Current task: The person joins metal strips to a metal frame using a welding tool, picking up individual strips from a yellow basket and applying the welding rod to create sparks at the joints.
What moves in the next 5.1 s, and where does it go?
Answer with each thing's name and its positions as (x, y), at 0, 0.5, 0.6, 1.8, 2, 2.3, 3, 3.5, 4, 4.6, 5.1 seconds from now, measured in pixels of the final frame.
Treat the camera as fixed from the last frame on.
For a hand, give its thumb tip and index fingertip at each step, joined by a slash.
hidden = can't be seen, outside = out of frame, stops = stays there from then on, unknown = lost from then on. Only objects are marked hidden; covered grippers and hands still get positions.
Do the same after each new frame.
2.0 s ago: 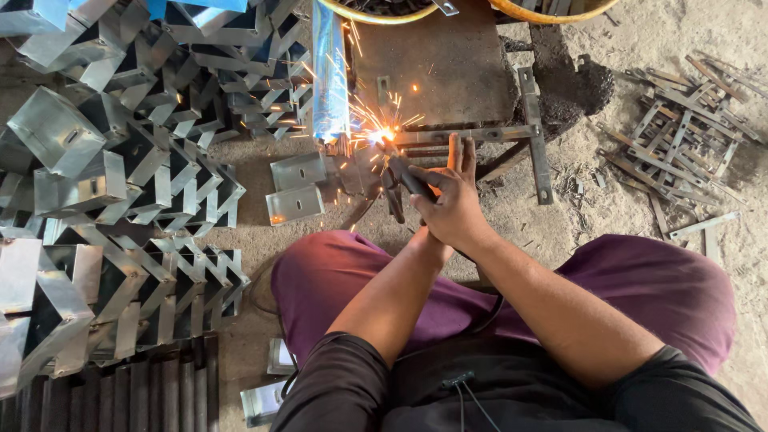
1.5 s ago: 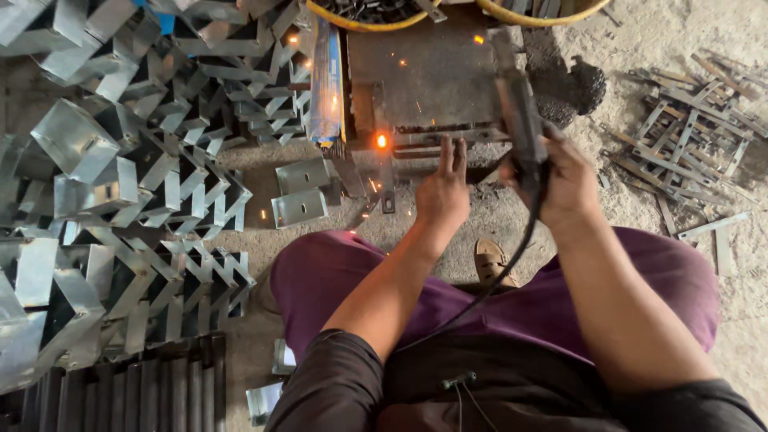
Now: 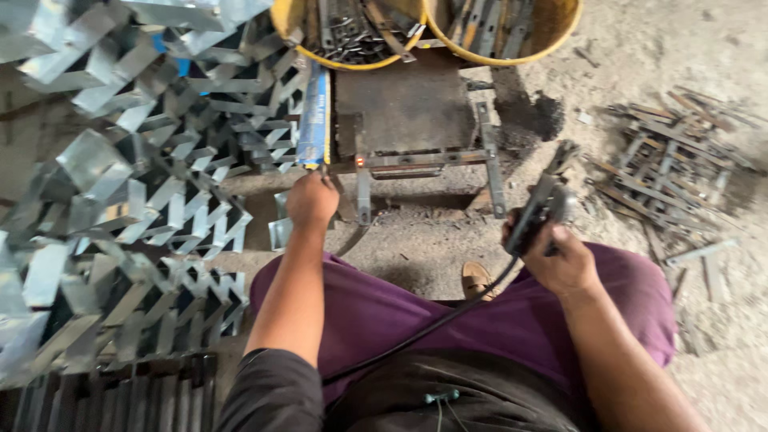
black electrode holder with cable: (540, 204) (516, 222) (515, 223) (511, 226) (512, 224) (510, 218) (521, 226) (619, 229) (643, 224) (569, 218) (563, 223)
thin welding rod: hidden (322, 202) (322, 210) (409, 258) (406, 256) (401, 240) (465, 142) (632, 149) (627, 130) (512, 160) (510, 165)
H-shaped metal strip frame: (426, 160) (426, 160) (426, 160) (426, 160) (426, 160) (426, 160) (426, 160) (417, 160) (439, 141) (389, 107) (396, 105)
left hand: (327, 178)/(321, 183) (323, 265)/(309, 263) (323, 272)/(307, 270) (437, 246)/(441, 235) (435, 247)/(440, 234) (418, 236)/(428, 226) (407, 126)/(402, 118) (418, 165)/(421, 161) (439, 149)/(438, 140) (400, 118)/(400, 112) (404, 112)/(406, 104)
right hand: (554, 234)/(527, 202) (497, 250)/(512, 208) (488, 245)/(514, 211) (498, 241)/(514, 210) (500, 240)/(512, 210) (499, 238)/(515, 206) (529, 229)/(517, 205) (647, 203)/(633, 206) (644, 210)/(642, 212) (533, 242)/(586, 193) (530, 244)/(580, 196)

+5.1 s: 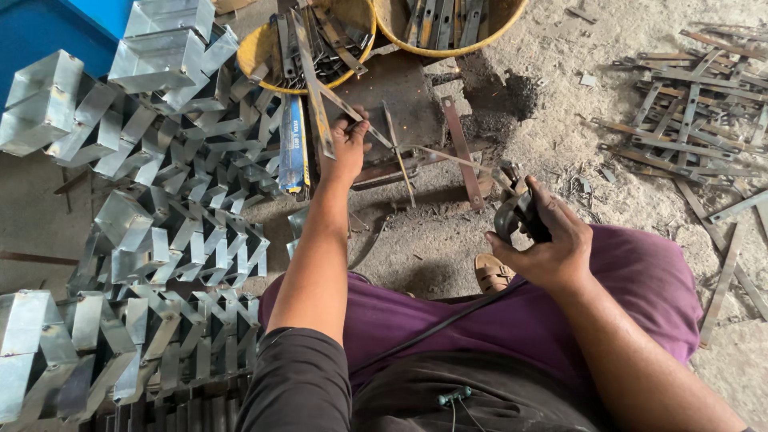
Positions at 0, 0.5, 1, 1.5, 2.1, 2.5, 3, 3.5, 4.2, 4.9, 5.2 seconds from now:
black electrode holder with cable: (522, 206) (550, 189) (508, 233) (503, 224) (497, 222) (492, 225) (496, 221) (501, 219) (557, 185) (513, 211) (499, 217)
thin welding rod: (454, 158) (479, 140) (460, 155) (441, 170) (437, 169) (434, 173) (436, 172) (441, 171) (484, 125) (445, 157) (440, 169)
H-shaped metal strip frame: (358, 118) (350, 113) (348, 110) (347, 107) (347, 106) (353, 103) (351, 106) (351, 105) (349, 129) (346, 135) (342, 122)
left hand: (366, 122)/(366, 114) (363, 120)/(363, 113) (364, 123)/(363, 114) (365, 119)/(365, 111) (367, 115)/(365, 105) (370, 117)/(367, 106) (366, 118)/(364, 109) (367, 117)/(365, 110) (359, 131)/(354, 127) (353, 138)/(354, 142) (361, 130)/(358, 135)
right hand: (494, 234)/(532, 175) (523, 205)/(545, 190) (477, 257)/(510, 199) (478, 251)/(508, 195) (475, 253)/(503, 195) (470, 258)/(497, 197) (473, 255)/(502, 194) (476, 252)/(503, 193) (525, 199)/(551, 188) (483, 238)/(520, 189) (475, 245)/(506, 192)

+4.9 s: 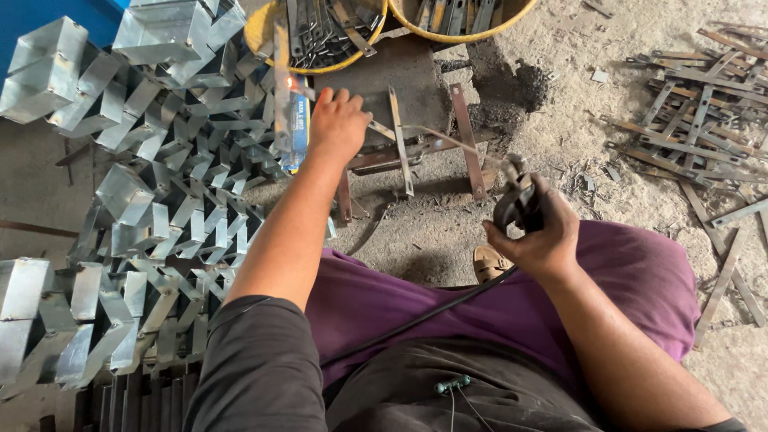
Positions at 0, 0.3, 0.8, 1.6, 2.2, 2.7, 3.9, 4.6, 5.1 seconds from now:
black electrode holder with cable: (520, 198) (506, 203) (500, 203) (498, 201) (496, 199) (496, 198) (682, 321) hidden hidden
thin welding rod: (454, 140) (447, 153) (446, 151) (442, 150) (443, 150) (444, 150) (747, 273) hidden hidden
H-shaped metal strip frame: (354, 116) (350, 103) (356, 93) (359, 85) (361, 83) (360, 80) (673, 50) (647, 84) hidden
left hand: (361, 120)/(362, 124) (369, 112)/(366, 117) (375, 109)/(375, 110) (379, 108)/(378, 105) (378, 106)/(377, 105) (378, 105)/(378, 102) (652, 26)/(691, 4) (461, 209)/(462, 196) (479, 223)/(483, 205)
right hand: (488, 224)/(529, 175) (479, 231)/(513, 178) (476, 231)/(505, 178) (475, 231)/(504, 177) (474, 230)/(501, 175) (475, 230)/(503, 174) (695, 309)/(659, 308) (683, 173)/(691, 177) (388, 102)/(397, 90)

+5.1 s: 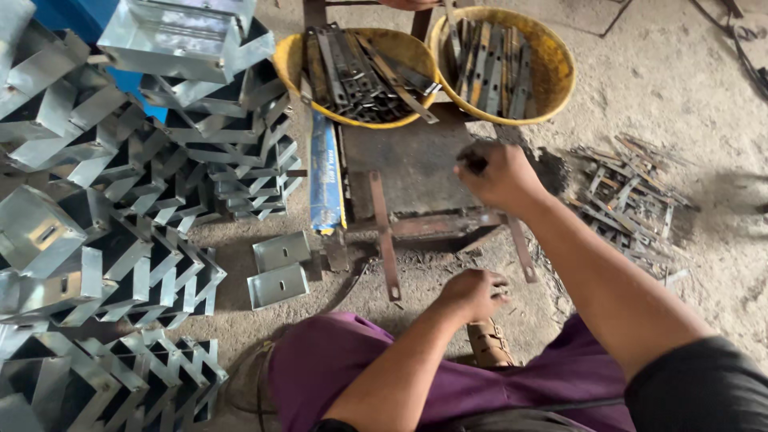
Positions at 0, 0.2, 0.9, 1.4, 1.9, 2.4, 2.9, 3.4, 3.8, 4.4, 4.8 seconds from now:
bunch of flat metal strips: (358, 74) (358, 74) (361, 66) (369, 60) (374, 64) (390, 88) (387, 82) (400, 85) (395, 90) (374, 69) (401, 85)
left hand: (507, 303)/(503, 283) (515, 301)/(513, 281) (518, 300)/(513, 294) (519, 299)/(514, 289) (521, 294)/(519, 278) (528, 297)/(525, 275) (525, 296)/(521, 276) (525, 295)/(515, 279) stops
right hand: (459, 171)/(464, 161) (418, 135)/(426, 126) (371, 68)/(403, 69) (389, 76)/(402, 72) (388, 98)/(394, 84) (362, 93)/(374, 55) (373, 110)/(346, 75) (376, 101)/(346, 67) (374, 85)/(350, 57) (372, 87)/(357, 53) (400, 90)/(392, 71)

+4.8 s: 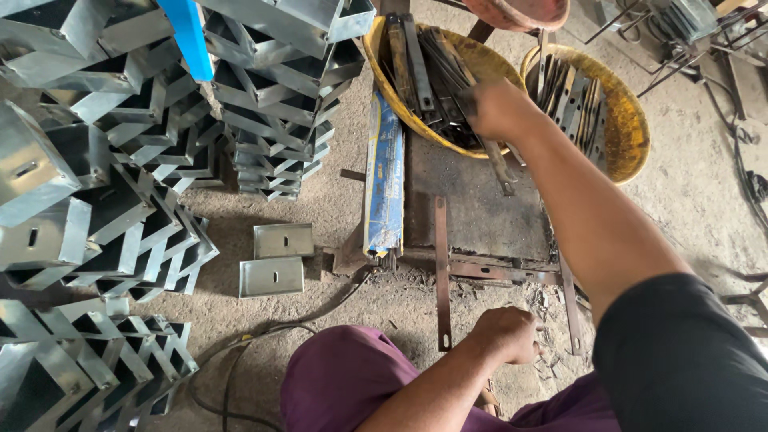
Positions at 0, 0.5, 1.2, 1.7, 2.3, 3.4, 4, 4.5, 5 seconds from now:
rusty yellowish metal strip: hidden (479, 97) (479, 106) (502, 126) (508, 269) (431, 240) (430, 248) (426, 244) (435, 242)
gray metal strip: hidden hidden (486, 106) (512, 127) (529, 285) (583, 273) (548, 287) (554, 278) (530, 263)
left hand: (538, 354)/(525, 334) (534, 355)/(523, 336) (532, 358)/(529, 331) (540, 337)/(526, 332) (503, 294)/(494, 284) (411, 263)/(397, 232) (421, 259)/(399, 223) (412, 263)/(392, 227) (410, 254)/(402, 224)
right hand: (473, 118)/(469, 98) (490, 178)/(481, 160) (480, 146)/(484, 127) (535, 159)/(538, 147) (558, 325)/(556, 303) (546, 325)/(546, 300) (539, 316)/(538, 290) (542, 300)/(549, 283) (519, 286)/(528, 269)

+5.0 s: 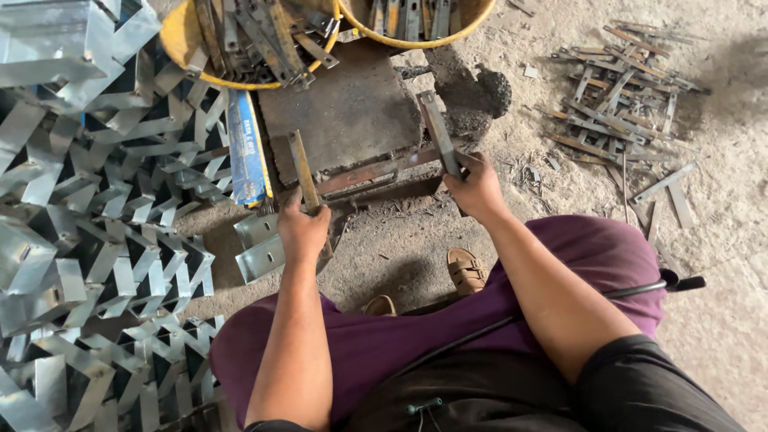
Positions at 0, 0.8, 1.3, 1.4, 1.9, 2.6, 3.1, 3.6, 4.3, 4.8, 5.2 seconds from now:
gray metal strip: (444, 149) (446, 150) (446, 156) (445, 157) (445, 148) (455, 124) (440, 168) (437, 157) (438, 156) (435, 155) (443, 161)
left hand: (324, 204)/(304, 184) (311, 198)/(283, 189) (289, 198)/(259, 189) (296, 196)/(266, 185) (367, 187)/(344, 165) (422, 259)/(413, 240) (417, 261)/(409, 244) stops
right hand: (446, 176)/(454, 153) (448, 180)/(455, 157) (466, 165)/(474, 150) (457, 180)/(464, 167) (456, 177)/(454, 170) (465, 169)/(463, 157) (445, 194)/(450, 171) (444, 194)/(449, 170) (446, 196)/(450, 173) (444, 195)/(450, 171) (455, 200)/(471, 193)

